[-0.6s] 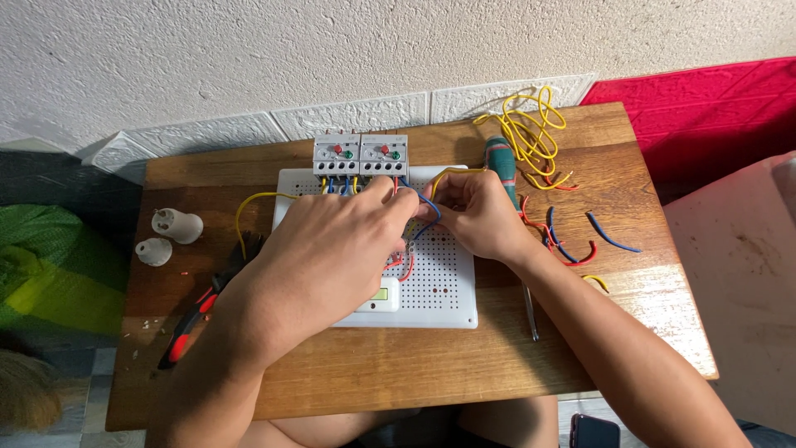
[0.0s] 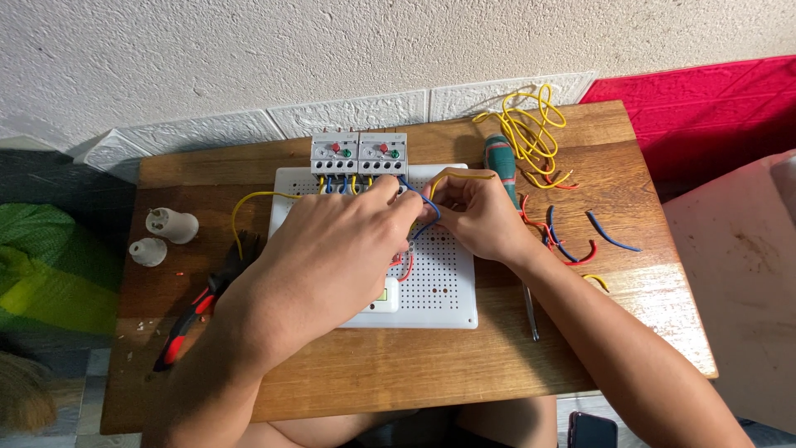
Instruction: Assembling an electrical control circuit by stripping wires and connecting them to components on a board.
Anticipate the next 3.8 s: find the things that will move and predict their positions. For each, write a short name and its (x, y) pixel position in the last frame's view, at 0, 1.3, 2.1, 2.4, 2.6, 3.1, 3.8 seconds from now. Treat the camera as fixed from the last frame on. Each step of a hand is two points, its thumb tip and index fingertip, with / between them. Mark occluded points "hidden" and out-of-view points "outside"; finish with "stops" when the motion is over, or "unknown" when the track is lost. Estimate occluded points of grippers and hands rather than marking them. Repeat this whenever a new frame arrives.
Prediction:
short yellow wire: (458, 174) (468, 179) (547, 148) (572, 167) (575, 184) (576, 189) (604, 150)
left hand: (390, 237)/(405, 219) (390, 237)/(396, 233) (409, 180)/(434, 165) (437, 150)/(443, 157) (456, 171)/(446, 172) (451, 167)/(452, 170) (539, 417)/(564, 366)
right hand: (414, 210)/(424, 207) (416, 207)/(421, 201) (488, 138)/(504, 144) (511, 152)/(534, 158) (515, 161)/(541, 171) (510, 167)/(535, 172) (546, 123)/(561, 127)

